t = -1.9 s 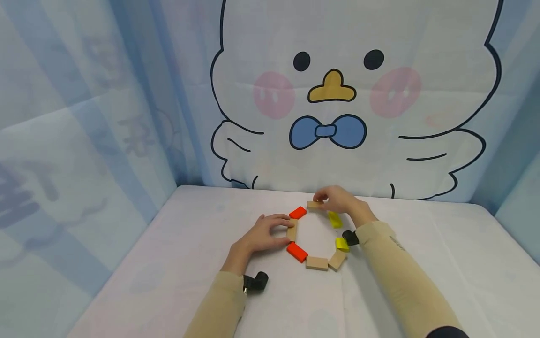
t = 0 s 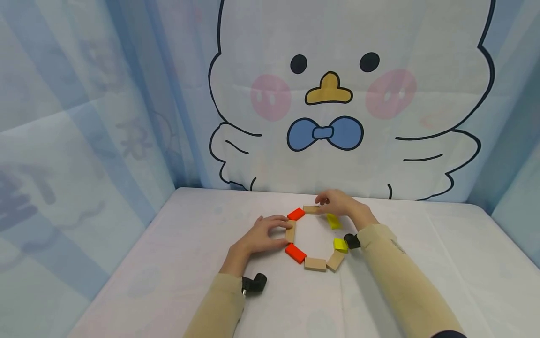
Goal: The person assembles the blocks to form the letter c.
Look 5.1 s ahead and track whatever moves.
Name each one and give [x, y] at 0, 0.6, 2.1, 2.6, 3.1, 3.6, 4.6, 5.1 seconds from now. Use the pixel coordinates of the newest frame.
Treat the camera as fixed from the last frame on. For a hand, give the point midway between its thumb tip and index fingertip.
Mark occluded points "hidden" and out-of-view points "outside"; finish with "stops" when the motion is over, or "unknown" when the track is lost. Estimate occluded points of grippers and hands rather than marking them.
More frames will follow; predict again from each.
right hand: [316, 207] [325, 209] [332, 214] stops

